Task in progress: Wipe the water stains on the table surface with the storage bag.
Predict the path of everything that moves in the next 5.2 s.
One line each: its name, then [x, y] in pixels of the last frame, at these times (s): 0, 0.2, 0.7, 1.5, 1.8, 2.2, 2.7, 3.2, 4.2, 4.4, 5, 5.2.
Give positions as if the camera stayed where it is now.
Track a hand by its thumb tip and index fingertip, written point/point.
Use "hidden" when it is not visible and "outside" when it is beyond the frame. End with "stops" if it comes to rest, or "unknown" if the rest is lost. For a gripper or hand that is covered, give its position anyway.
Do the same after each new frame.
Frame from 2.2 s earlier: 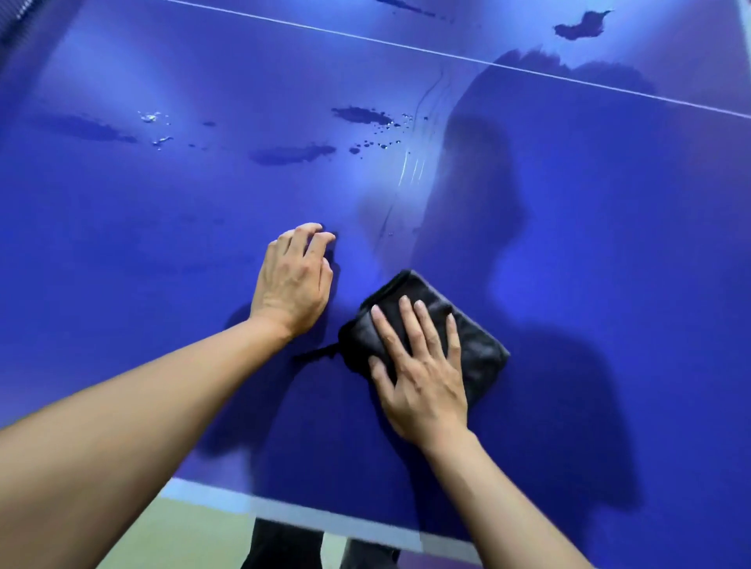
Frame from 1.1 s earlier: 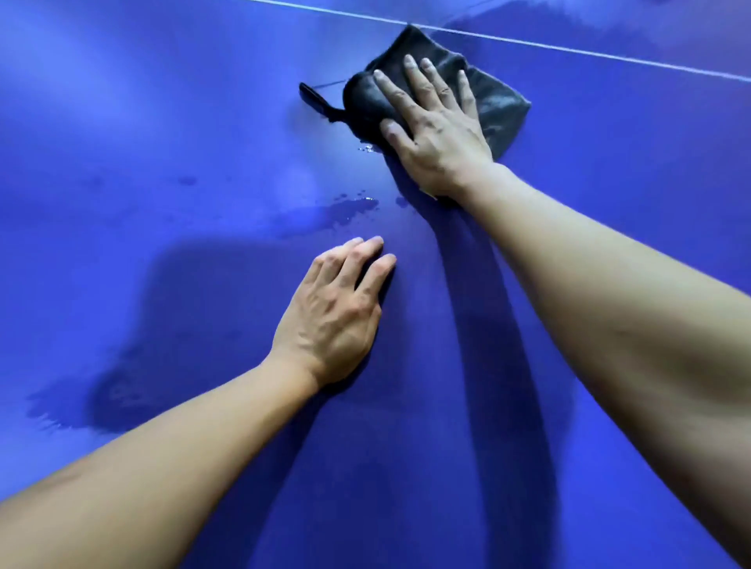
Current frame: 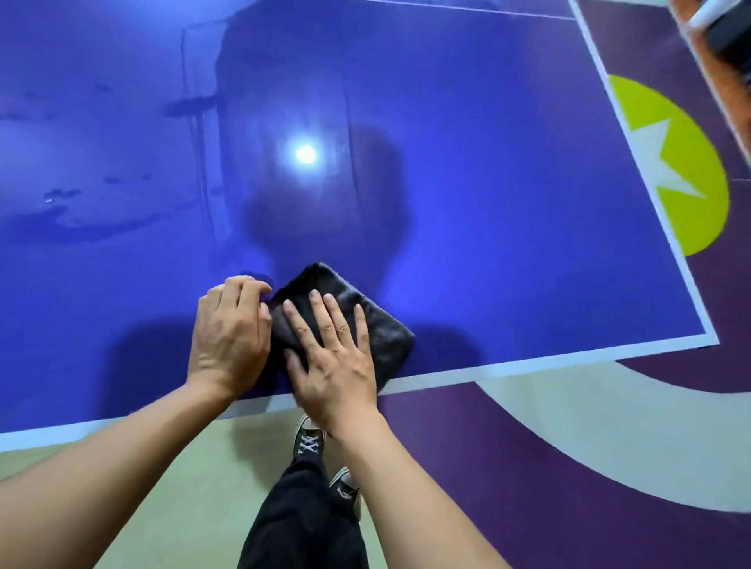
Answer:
dark gray storage bag: [338, 334] [380, 290] [428, 211] [561, 46] [534, 41] [462, 36] [563, 45] [360, 20] [504, 71] [374, 74] [504, 94] [495, 95]
left hand: [260, 302]/[263, 292] [277, 265]/[282, 264] [338, 187]/[335, 182] [404, 83]/[391, 67] [403, 84]/[393, 68] [402, 83]/[390, 67] [396, 85]/[387, 67] [339, 127]/[326, 105] [329, 165]/[316, 139] stops
right hand: [292, 350]/[296, 303] [341, 292]/[354, 251] [394, 201]/[409, 172] [536, 31]/[563, 20] [510, 29]/[536, 11] [441, 31]/[449, 6] [542, 33]/[565, 21] [333, 13]/outside [484, 63]/[496, 43] [349, 77]/[352, 48] [489, 87]/[494, 73] [471, 87]/[482, 71]

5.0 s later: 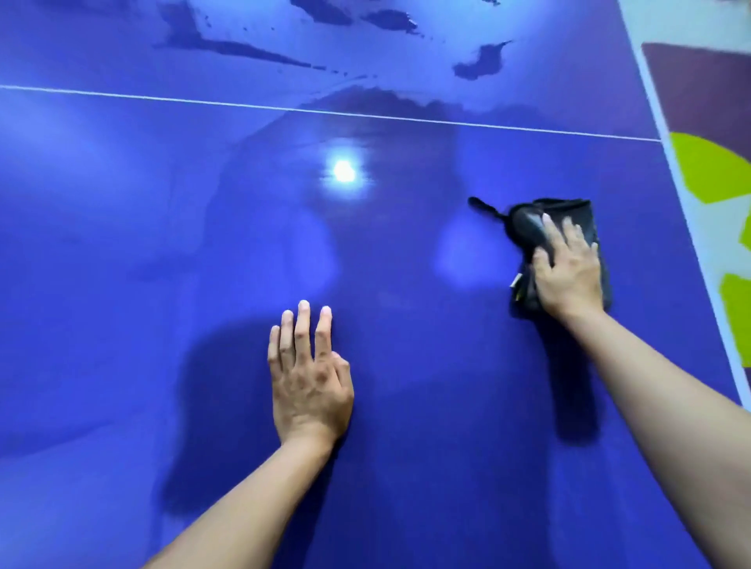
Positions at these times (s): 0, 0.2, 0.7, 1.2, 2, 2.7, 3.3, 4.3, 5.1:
dark gray storage bag: [559, 256] [545, 256] [393, 259] [658, 271] [660, 269] [307, 334] [498, 339] [672, 405] [725, 439]
left hand: [327, 355]/[319, 313] [326, 356]/[318, 314] [334, 355]/[321, 314] [348, 364]/[330, 323] [414, 397]/[396, 355] [263, 540]/[251, 487] [266, 550]/[255, 496] [493, 534]/[491, 480] [497, 524]/[491, 470]
right hand: [539, 251]/[547, 222] [516, 245]/[532, 218] [372, 269]/[363, 232] [637, 262]/[662, 237] [632, 264]/[651, 234] [273, 347]/[290, 295] [471, 337]/[499, 304] [644, 402]/[663, 365] [710, 448]/[714, 402]

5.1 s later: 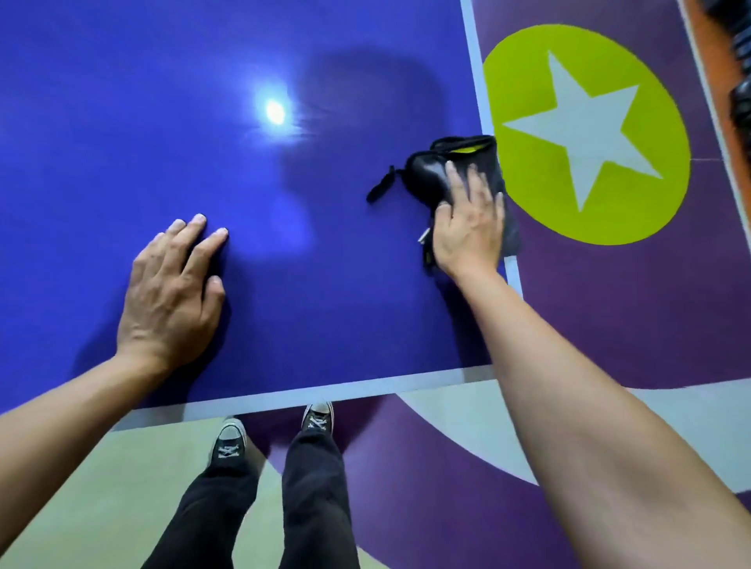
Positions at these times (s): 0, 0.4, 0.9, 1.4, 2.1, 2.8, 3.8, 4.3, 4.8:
dark gray storage bag: [462, 199] [371, 228] [456, 293] [292, 339] outside [127, 227] outside [221, 20] outside
left hand: [211, 275]/[213, 231] [191, 285]/[179, 230] [148, 358]/[151, 311] [144, 359]/[142, 312] outside outside outside outside outside
right hand: [446, 207]/[456, 167] [341, 240]/[359, 196] [437, 298]/[453, 255] [255, 358]/[271, 306] outside [84, 220]/[143, 184] outside [186, 3]/outside outside

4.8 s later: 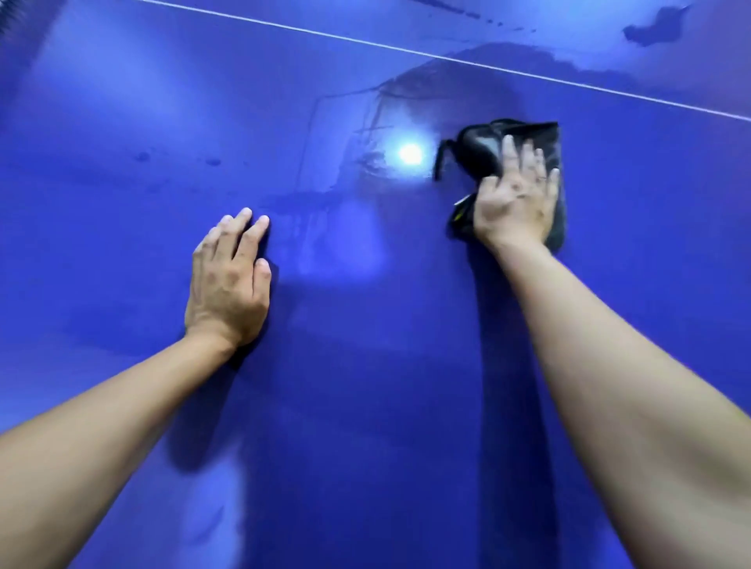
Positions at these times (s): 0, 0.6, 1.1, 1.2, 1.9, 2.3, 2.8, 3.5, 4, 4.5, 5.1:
dark gray storage bag: [512, 184] [397, 236] [624, 200] [545, 156] [554, 136] [413, 83] [338, 157] [183, 536] [198, 360] [308, 98] [246, 145]
left hand: [257, 258]/[258, 222] [264, 260]/[262, 224] [276, 251]/[265, 224] [272, 251]/[262, 225] [274, 252]/[271, 227] [176, 213]/[185, 185] [178, 219]/[189, 191] [54, 379]/[80, 331] [91, 264]/[107, 245] [125, 186]/[137, 156] [117, 191]/[138, 167]
right hand: [492, 178]/[513, 138] [374, 249]/[374, 200] [607, 185]/[647, 168] [524, 145]/[552, 115] [534, 125]/[558, 98] [383, 76]/[402, 43] [310, 156]/[330, 117] [149, 548]/[181, 486] [164, 358]/[190, 308] [276, 86]/[305, 53] [216, 143]/[232, 102]

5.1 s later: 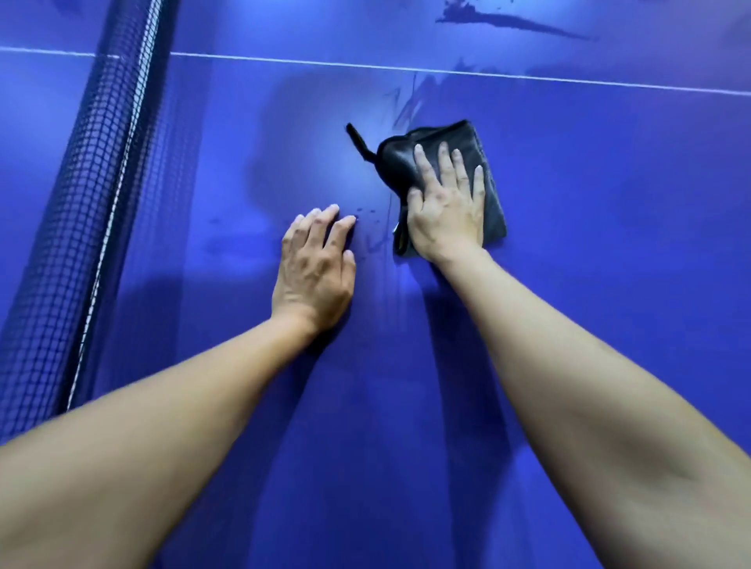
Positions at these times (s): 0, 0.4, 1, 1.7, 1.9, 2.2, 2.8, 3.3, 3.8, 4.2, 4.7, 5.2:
dark gray storage bag: [444, 188] [410, 471] [367, 387] [385, 92] [357, 137] [307, 298] outside [238, 284] [133, 552] [182, 293] [213, 118] [201, 94]
left hand: [343, 254]/[341, 226] [289, 406]/[288, 357] [233, 346]/[228, 309] [219, 258]/[216, 218] [216, 259]/[216, 222] [191, 316]/[191, 277] [127, 507]/[145, 443] [0, 508]/[36, 444] outside [31, 329]/[61, 291] [76, 189]/[92, 169] [95, 168]/[101, 150]
right hand: [415, 190]/[423, 148] [374, 490]/[382, 425] [334, 395]/[341, 340] [357, 87]/[372, 54] [329, 139]/[340, 100] [274, 314]/[280, 261] outside/[229, 520] [200, 286]/[214, 239] outside/[96, 501] [140, 300]/[149, 249] [176, 122]/[183, 84] [160, 98]/[168, 58]

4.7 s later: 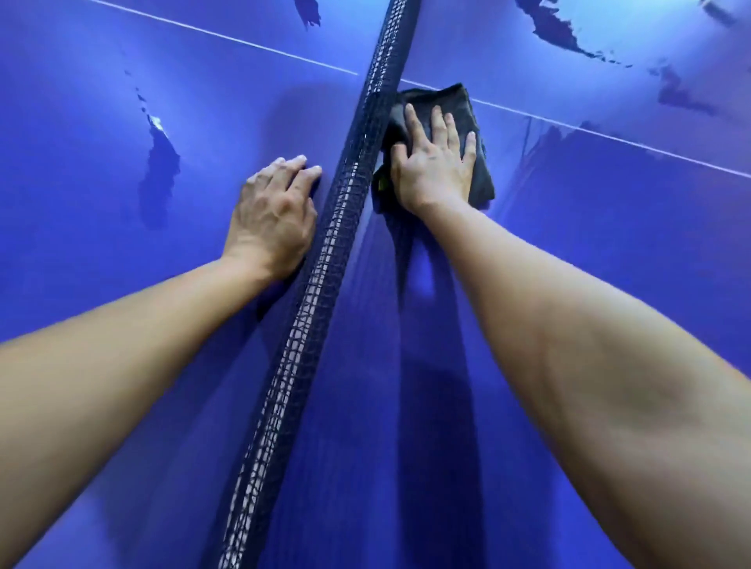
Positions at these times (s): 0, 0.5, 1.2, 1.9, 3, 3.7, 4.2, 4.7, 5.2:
dark gray storage bag: [432, 150] [422, 124] [509, 161] [499, 344] outside outside [601, 195] [707, 210] [453, 158]
left hand: [308, 198]/[309, 177] [328, 180]/[320, 159] [316, 183]/[318, 156] [479, 207]/[482, 175] [574, 309]/[567, 268] [569, 308]/[565, 267] [562, 309]/[563, 269] [429, 346]/[414, 299] [429, 345]/[421, 298]
right hand: [399, 147]/[411, 111] [387, 121]/[402, 83] [485, 160]/[504, 121] [466, 355]/[474, 295] outside outside [580, 207]/[578, 165] [682, 187]/[699, 180] [433, 169]/[435, 127]

